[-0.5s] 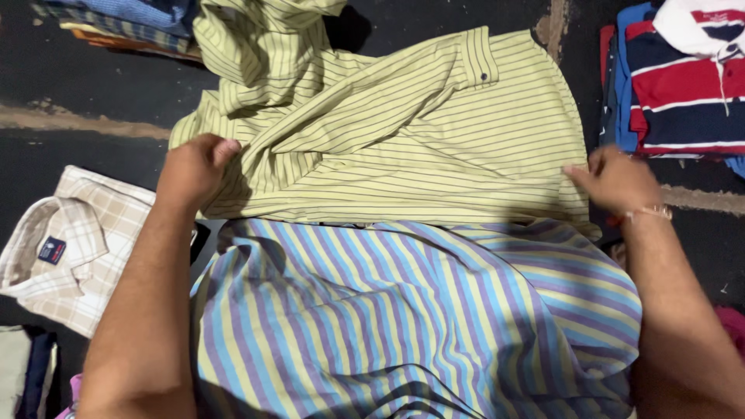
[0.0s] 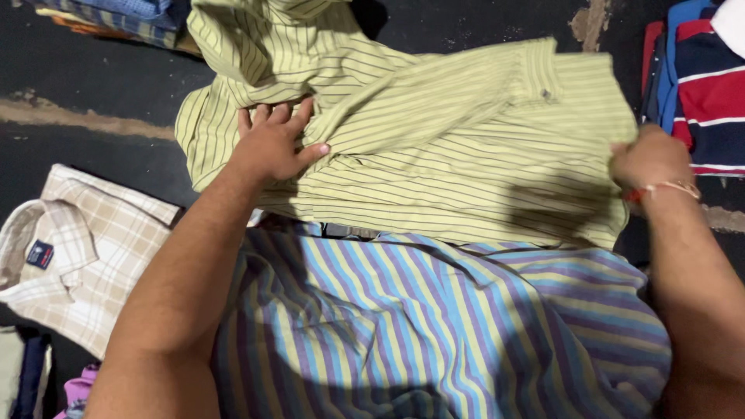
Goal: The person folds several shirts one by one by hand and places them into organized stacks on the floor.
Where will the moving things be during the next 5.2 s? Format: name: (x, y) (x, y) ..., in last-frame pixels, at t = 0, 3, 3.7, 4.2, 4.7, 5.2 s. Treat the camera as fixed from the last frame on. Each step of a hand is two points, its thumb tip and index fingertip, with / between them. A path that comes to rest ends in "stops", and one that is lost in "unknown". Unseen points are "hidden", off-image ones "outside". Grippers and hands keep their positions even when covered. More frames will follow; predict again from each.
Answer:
light green striped shirt: (402, 140) (443, 137) (440, 142) (431, 143) (428, 125) (435, 124)
left hand: (328, 151)/(310, 97) (277, 31)/(265, 13) (367, 154)/(353, 150) (388, 261)/(382, 252) (373, 178)/(375, 170) (360, 203)/(364, 179)
right hand: (611, 148)/(639, 139) (653, 91)/(674, 90) (566, 73)/(603, 62) outside (716, 109)/(699, 106) (729, 207)/(710, 204)

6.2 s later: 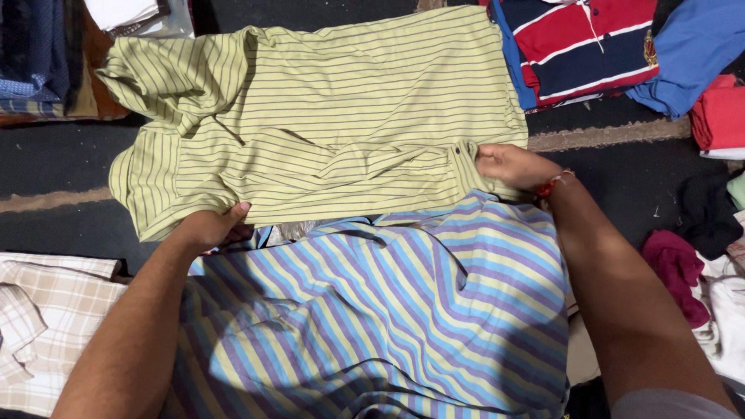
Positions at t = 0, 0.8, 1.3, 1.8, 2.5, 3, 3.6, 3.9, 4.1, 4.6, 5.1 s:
light green striped shirt: (326, 126) (328, 123) (328, 125) (339, 121) (336, 120) (326, 130) (325, 133) (325, 129) (329, 130) (329, 147) (330, 144)
left hand: (247, 204)/(251, 232) (247, 203)/(249, 226) (205, 159)/(183, 156) (255, 162)/(241, 156) (227, 167)/(203, 163) (172, 205)/(156, 204) (195, 230)/(178, 213) (204, 212)/(172, 210) (252, 223)/(238, 230) (339, 222)/(346, 202) (241, 235)/(259, 211)
right hand: (478, 166)/(469, 165) (501, 126)/(507, 121) (508, 125)/(515, 118) (506, 126)/(517, 121) (502, 134)/(525, 127) (511, 156)/(520, 170) (499, 165)/(520, 161) (460, 182)/(478, 165) (468, 157)/(474, 144) (484, 53)/(453, 53) (482, 170)/(483, 157)

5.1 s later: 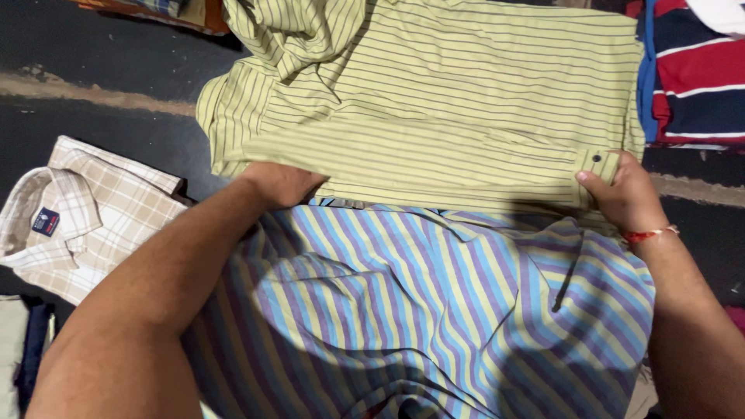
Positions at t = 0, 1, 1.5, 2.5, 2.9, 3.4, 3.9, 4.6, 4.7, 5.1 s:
light green striped shirt: (425, 107) (443, 108) (434, 126) (413, 146) (417, 139) (432, 131) (419, 147) (419, 159) (419, 151) (425, 150)
left hand: (313, 178)/(332, 159) (276, 0)/outside unknown
right hand: (577, 173)/(581, 160) (614, 56)/(637, 23) (627, 81)/(650, 76) (612, 152)/(622, 116) (632, 127)/(616, 103) (608, 147)/(622, 92) (625, 136)/(630, 97) (600, 136)/(601, 98) (606, 138)/(611, 98) (609, 136)/(637, 94)

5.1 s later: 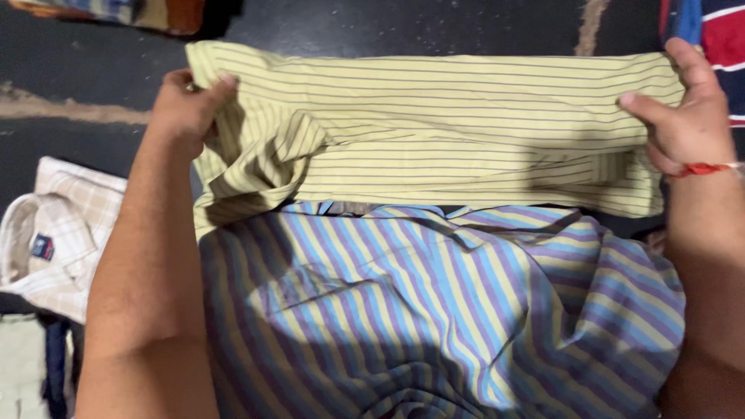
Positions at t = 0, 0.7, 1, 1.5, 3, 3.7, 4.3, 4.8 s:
light green striped shirt: (431, 130) (410, 139) (375, 157) (424, 192) (449, 217) (403, 205) (441, 144) (403, 125)
left hand: (219, 82)/(190, 73) (201, 239)/(200, 214) (135, 196)/(119, 184) (343, 346)/(344, 335) (338, 328)/(323, 297) (347, 239)/(342, 177) (284, 98)/(275, 95) (372, 158)/(372, 101)
right hand: (629, 100)/(660, 51) (442, 287)/(428, 210) (389, 232)/(386, 191) (360, 312)/(331, 285) (380, 306)/(377, 265) (491, 278)/(602, 229) (654, 150)/(668, 142) (621, 123)/(650, 119)

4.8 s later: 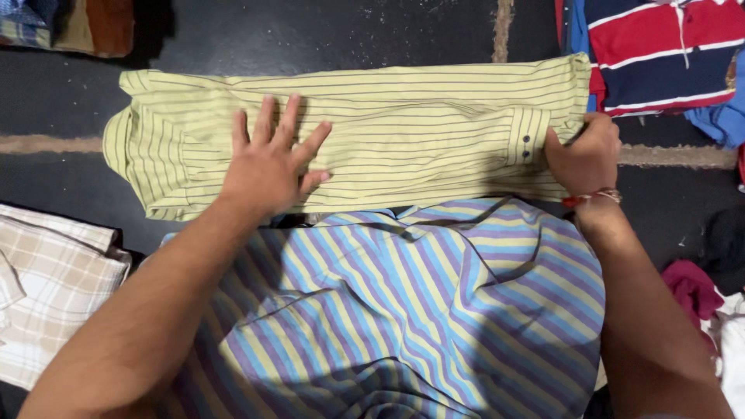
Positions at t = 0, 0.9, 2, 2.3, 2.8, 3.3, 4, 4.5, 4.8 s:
light green striped shirt: (355, 140) (397, 145) (312, 136) (318, 139) (313, 143) (317, 154) (300, 141) (310, 141) (314, 122)
left hand: (326, 173)/(322, 119) (337, 179)/(325, 120) (337, 116)/(326, 82) (331, 104)/(328, 85) (315, 103)/(289, 61) (372, 201)/(366, 135) (250, 94)/(289, 98) (278, 155)/(236, 147) (279, 129)/(288, 132)
right hand: (550, 132)/(574, 127) (557, 145)/(563, 99) (424, 125)/(458, 78) (408, 90)/(420, 60) (379, 133)/(397, 75) (418, 159)/(454, 127) (291, 153)/(304, 100) (339, 249)/(316, 169) (319, 211)/(310, 148)

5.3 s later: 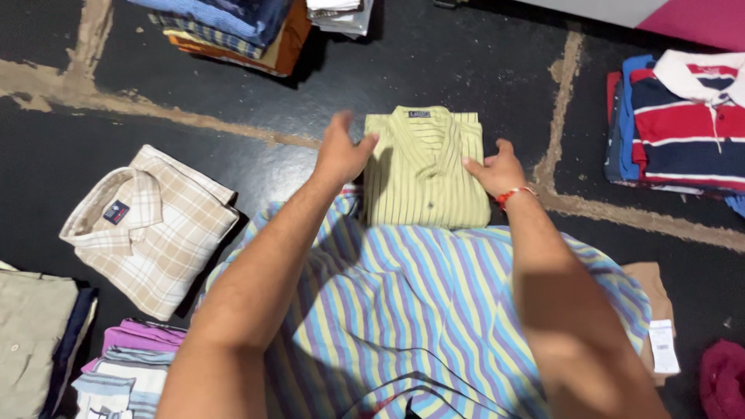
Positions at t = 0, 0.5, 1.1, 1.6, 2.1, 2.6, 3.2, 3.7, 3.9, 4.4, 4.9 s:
light green striped shirt: (426, 169) (427, 149) (414, 134) (415, 132) (416, 133) (421, 127) (423, 122) (421, 140) (427, 145) (425, 143) (424, 136)
left hand: (378, 130)/(352, 106) (375, 116)/(368, 116) (361, 102)/(357, 91) (367, 86)/(362, 91) (377, 124)/(357, 143) (358, 138)/(364, 142) (367, 143)/(363, 154) (374, 149)/(359, 161) (363, 150)/(354, 156) (378, 145)/(366, 147) (413, 159)/(394, 122)
right hand: (470, 152)/(488, 141) (476, 123)/(478, 120) (465, 111)/(470, 117) (471, 101)/(472, 107) (466, 115)/(486, 126) (465, 152)/(466, 163) (460, 156)/(471, 169) (453, 159)/(468, 170) (465, 152)/(478, 164) (462, 144)/(476, 148) (420, 152)/(430, 118)

